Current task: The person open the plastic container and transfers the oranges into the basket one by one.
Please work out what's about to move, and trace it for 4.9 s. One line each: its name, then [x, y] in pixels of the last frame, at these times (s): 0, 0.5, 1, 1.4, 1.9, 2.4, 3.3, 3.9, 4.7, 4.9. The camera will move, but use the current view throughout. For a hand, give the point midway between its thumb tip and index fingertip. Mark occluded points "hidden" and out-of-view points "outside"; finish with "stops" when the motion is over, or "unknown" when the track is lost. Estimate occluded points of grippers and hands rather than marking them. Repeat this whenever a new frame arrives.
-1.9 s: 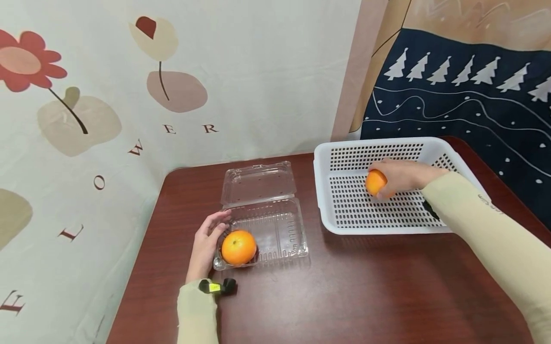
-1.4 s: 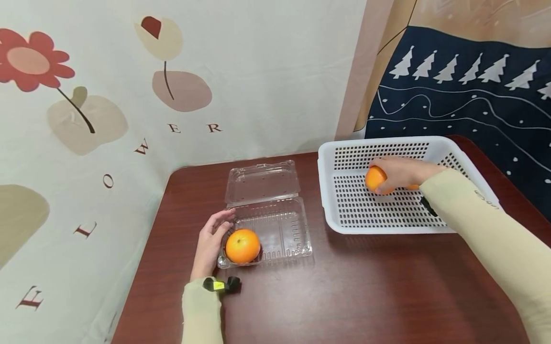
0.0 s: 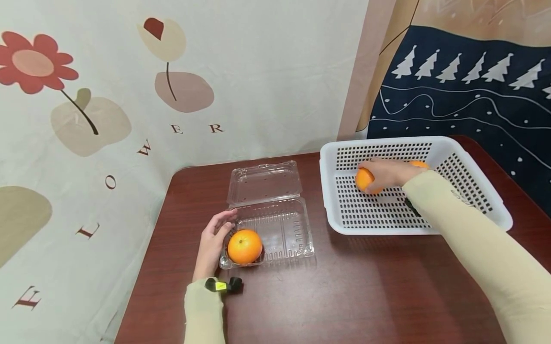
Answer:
right hand: [356, 180] [353, 181] [352, 180] [353, 178] [353, 167] [359, 161] [353, 165] [342, 169] [328, 179] [326, 182]

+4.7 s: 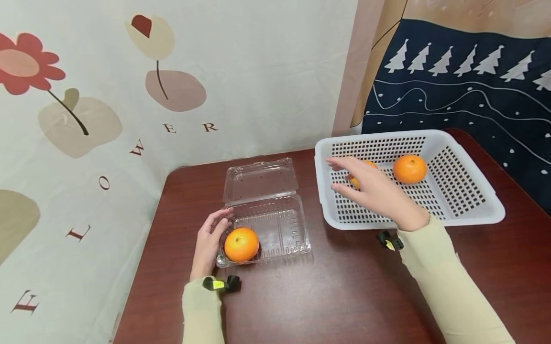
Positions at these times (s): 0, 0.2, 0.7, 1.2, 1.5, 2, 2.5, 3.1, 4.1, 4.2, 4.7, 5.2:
right hand: [322, 175] [320, 177] [312, 184] [304, 187] [301, 189] [292, 196] [287, 200] [274, 213] [259, 228] [258, 229] [254, 234] [250, 237]

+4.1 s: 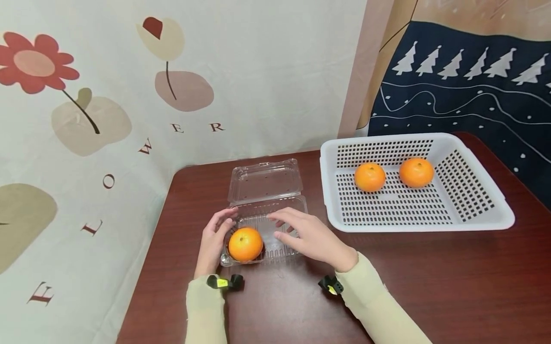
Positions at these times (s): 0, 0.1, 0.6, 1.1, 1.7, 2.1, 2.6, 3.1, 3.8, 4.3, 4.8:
right hand: [263, 228] [262, 229] [257, 234] [254, 237] [251, 240] [249, 241] [246, 241] [242, 245] [239, 246] [236, 246] [235, 247]

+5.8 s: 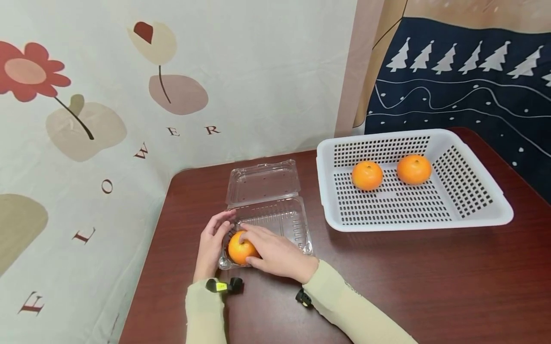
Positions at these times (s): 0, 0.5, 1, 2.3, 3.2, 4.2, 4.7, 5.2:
orange: [244, 247] [247, 247] [249, 245] [252, 241] [255, 240] stops
right hand: [235, 252] [237, 253] [237, 252] [241, 246] stops

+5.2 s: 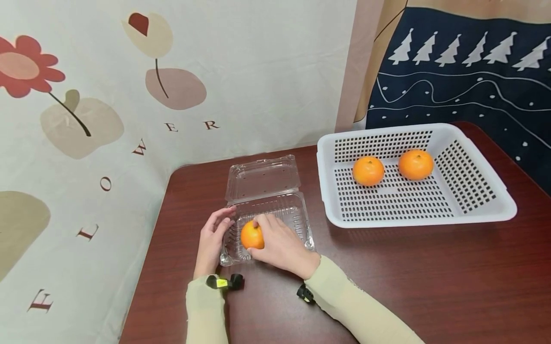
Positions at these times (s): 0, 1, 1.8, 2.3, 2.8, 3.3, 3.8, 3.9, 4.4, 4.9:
orange: [257, 235] [258, 233] [260, 230] [261, 226] [265, 221] [267, 217] [269, 215] [269, 214] [272, 211] [275, 207]
right hand: [244, 239] [246, 237] [248, 234] [250, 231] [253, 226] [256, 221] [258, 219] [258, 218] [261, 215] [265, 211]

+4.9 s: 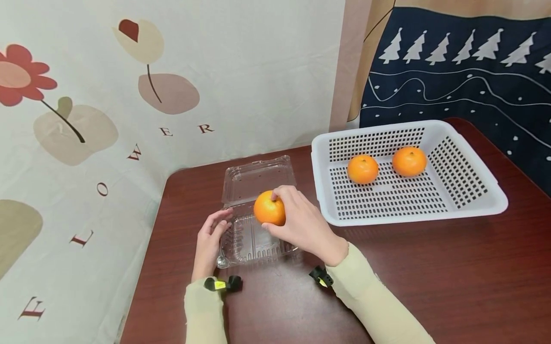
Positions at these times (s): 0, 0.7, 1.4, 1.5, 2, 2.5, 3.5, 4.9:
orange: [270, 208] [275, 205] [279, 203] [280, 202] [287, 198] [293, 194] [304, 190] [322, 183]
right hand: [261, 212] [266, 209] [270, 208] [272, 207] [278, 203] [284, 200] [296, 195] [310, 182]

